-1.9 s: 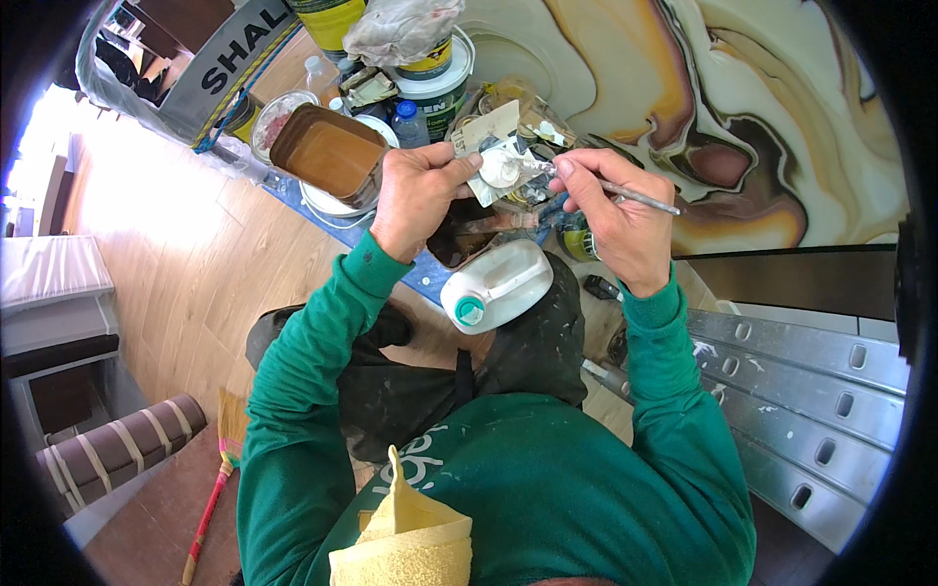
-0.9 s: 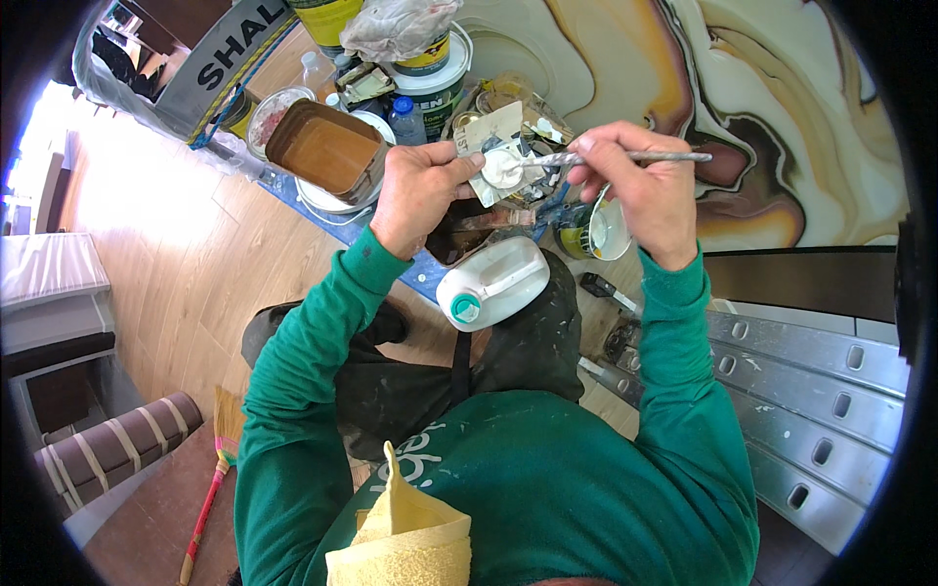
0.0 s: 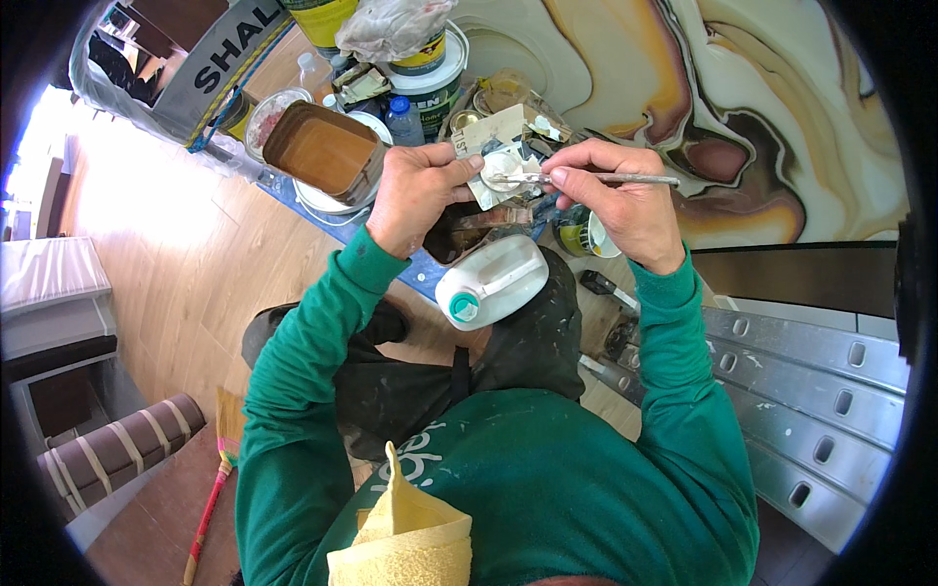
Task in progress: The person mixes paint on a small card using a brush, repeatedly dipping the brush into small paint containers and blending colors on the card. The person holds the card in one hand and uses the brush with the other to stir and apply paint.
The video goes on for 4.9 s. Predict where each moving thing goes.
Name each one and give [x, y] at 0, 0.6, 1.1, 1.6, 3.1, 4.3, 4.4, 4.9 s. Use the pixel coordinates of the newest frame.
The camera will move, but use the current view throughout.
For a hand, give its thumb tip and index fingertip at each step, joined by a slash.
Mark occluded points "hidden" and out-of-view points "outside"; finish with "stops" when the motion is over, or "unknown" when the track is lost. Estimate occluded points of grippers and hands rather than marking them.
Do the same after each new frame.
thin paint-stained artist brush: [586, 177] [601, 173] [597, 174] [597, 180] [595, 133] [598, 142] [596, 146] [587, 156]
left hand: [480, 159]/[486, 167] [483, 160]/[487, 169] [480, 159]/[483, 167] [473, 161]/[475, 166] [472, 159]/[464, 180] [476, 161]/[480, 171] [475, 161]/[478, 174] [474, 163]/[456, 189]
right hand: [561, 176]/[549, 173] [570, 162]/[558, 159] [575, 158]/[560, 157] [567, 168]/[554, 169] [577, 117]/[563, 124] [569, 137]/[556, 140] [561, 148]/[550, 152] [553, 154]/[545, 156]

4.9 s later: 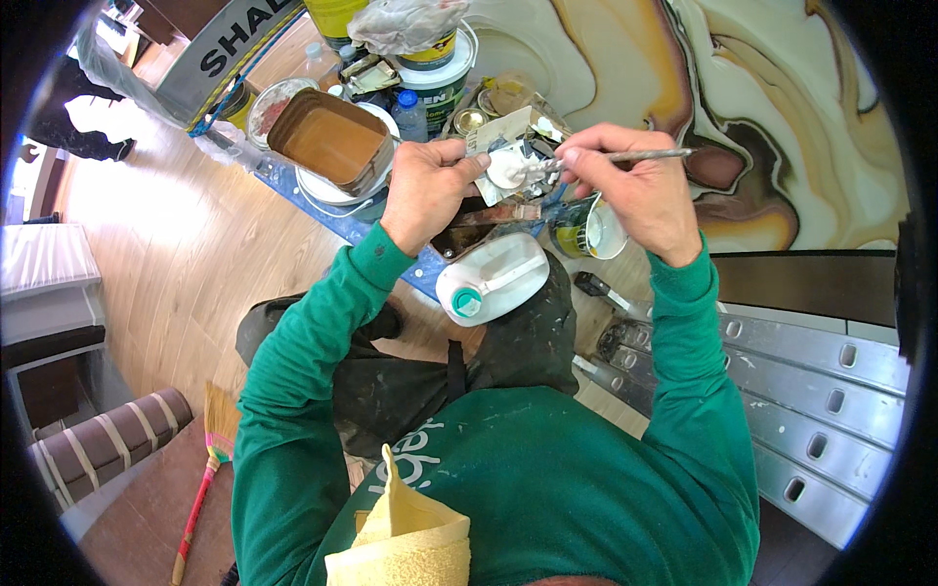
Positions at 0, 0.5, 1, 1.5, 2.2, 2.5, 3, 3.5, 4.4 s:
small cardboard palette card with white paint: [506, 154] [505, 153] [505, 151] [504, 152] [507, 129] [500, 123] [491, 121] stops
thin paint-stained artist brush: [601, 158] [607, 148] [604, 179] [601, 197] [634, 190] [608, 193] [628, 204] [604, 211] [601, 207]
left hand: [486, 159]/[466, 185] [486, 157]/[483, 176] [487, 156]/[494, 160] [486, 159]/[491, 159] [488, 135]/[496, 135] [482, 128]/[490, 125] [471, 128]/[477, 131] stops
right hand: [569, 154]/[559, 156] [593, 138]/[574, 140] [582, 175]/[571, 165] [581, 190]/[570, 181] [631, 185]/[614, 167] [612, 194]/[594, 172] [628, 206]/[614, 183] [602, 222]/[593, 202] [594, 222]/[586, 208]

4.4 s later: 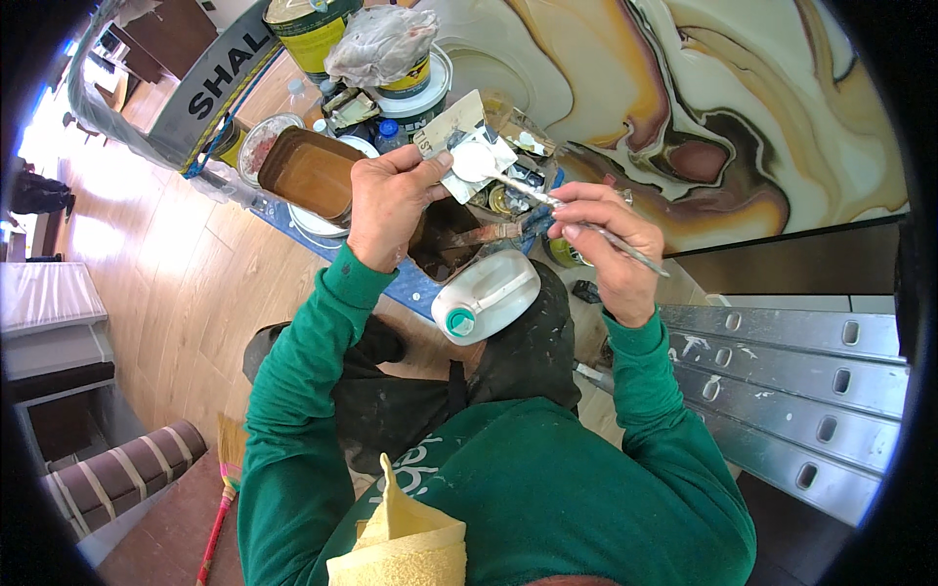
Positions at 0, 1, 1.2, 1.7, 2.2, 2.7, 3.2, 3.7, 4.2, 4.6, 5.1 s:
small cardboard palette card with white paint: [465, 146] [386, 214] [382, 234] [365, 211] [360, 207] [343, 224] [356, 232] [393, 247] [421, 244] [434, 240] [437, 236]
thin paint-stained artist brush: [577, 217] [664, 229] [671, 257] [541, 277] [501, 268] [556, 288] [550, 285] [531, 284] [543, 276] [546, 284] [563, 288]
left hand: [449, 155]/[453, 154] [372, 238]/[376, 221] [365, 258]/[373, 245] [347, 238]/[357, 225] [338, 231]/[349, 215] [325, 246]/[336, 227] [340, 256]/[348, 243] [380, 272]/[381, 250] [410, 264]/[410, 268] [422, 262]/[421, 264] [426, 258]/[425, 243]
right hand: [572, 232]/[562, 220] [671, 238]/[659, 217] [685, 267]/[670, 243] [562, 277]/[529, 258] [513, 268]/[486, 248] [572, 288]/[545, 266] [561, 288]/[535, 260] [513, 288]/[499, 262] [508, 283]/[498, 267] [526, 281]/[511, 266] [546, 285]/[533, 268]

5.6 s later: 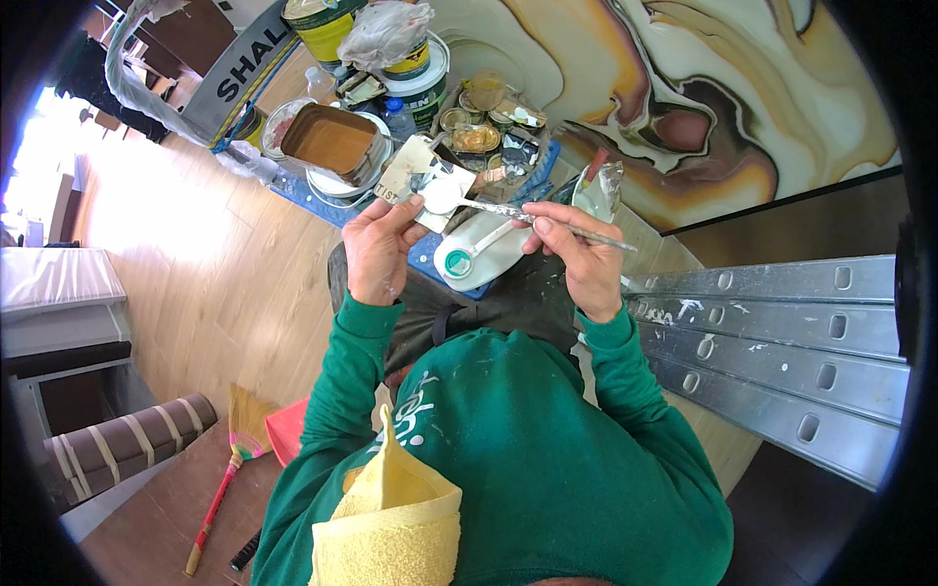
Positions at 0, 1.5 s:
small cardboard palette card with white paint: [425, 183] [339, 160]
thin paint-stained artist brush: [545, 224] [572, 113]
left hand: [411, 200]/[416, 191] [321, 173]/[324, 165]
right hand: [541, 223]/[528, 208] [587, 75]/[562, 96]

